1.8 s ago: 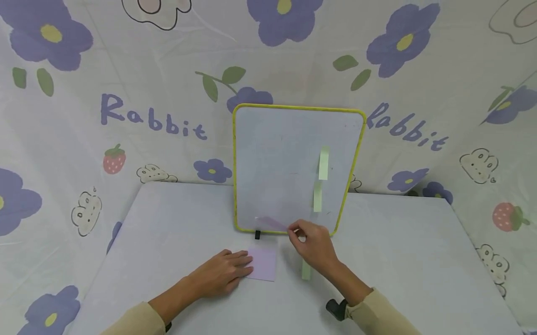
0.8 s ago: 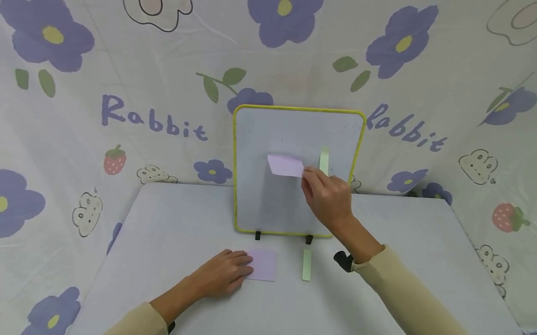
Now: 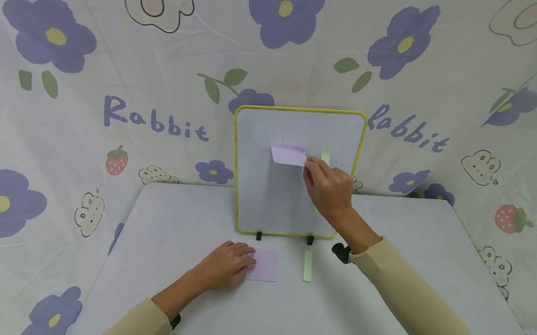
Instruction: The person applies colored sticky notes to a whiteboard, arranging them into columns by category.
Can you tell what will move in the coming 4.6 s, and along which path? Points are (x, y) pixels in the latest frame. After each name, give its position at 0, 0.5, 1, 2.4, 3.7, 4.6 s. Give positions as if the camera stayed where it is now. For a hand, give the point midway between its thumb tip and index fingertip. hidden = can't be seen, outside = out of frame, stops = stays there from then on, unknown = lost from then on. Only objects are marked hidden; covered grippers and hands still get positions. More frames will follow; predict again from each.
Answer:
left hand: (258, 255) (256, 207) (265, 164) (275, 165) (271, 169) (258, 238)
right hand: (309, 164) (310, 165) (308, 168) (298, 167) (302, 174) (290, 239)

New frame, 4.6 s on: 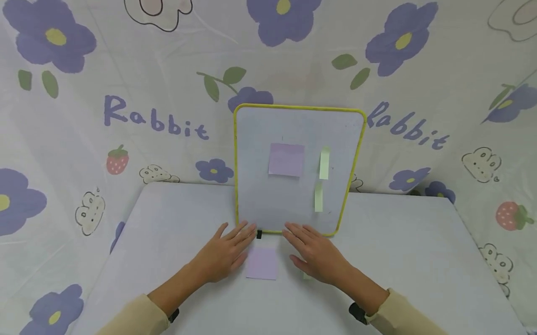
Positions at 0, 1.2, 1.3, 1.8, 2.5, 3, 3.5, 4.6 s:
left hand: (258, 236) (257, 255) unknown
right hand: (290, 237) (277, 266) (278, 266) (277, 262) (276, 260) (278, 255) (280, 249) (280, 247)

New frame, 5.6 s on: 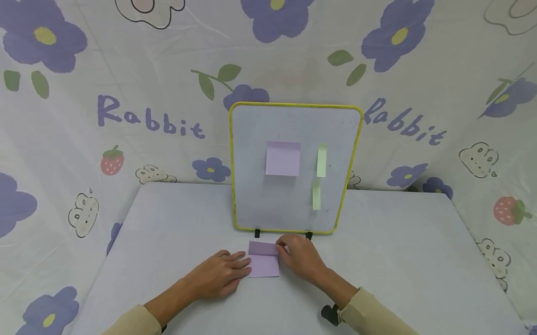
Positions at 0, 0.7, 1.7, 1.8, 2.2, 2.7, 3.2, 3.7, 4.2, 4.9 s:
purple square sticky note: (263, 248) (264, 244) (265, 241) (265, 241) (266, 239) (268, 237) (270, 235) (272, 233) (275, 229) (279, 223)
right hand: (280, 240) (281, 235) (284, 232) (284, 232) (285, 231) (287, 230) (289, 230) (292, 229) (294, 227) (296, 222)

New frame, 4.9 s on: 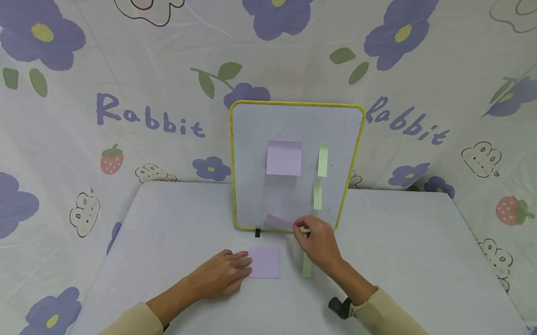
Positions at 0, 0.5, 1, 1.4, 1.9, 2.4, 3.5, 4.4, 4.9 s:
purple square sticky note: (279, 222) (279, 203) (280, 189) (279, 187) (279, 191) stops
left hand: (254, 264) (254, 264) (254, 264) (254, 265) (255, 265) (256, 242) (265, 196) stops
right hand: (297, 221) (295, 207) (297, 195) (297, 194) (295, 198) (295, 200) (295, 204) (281, 198) (294, 196)

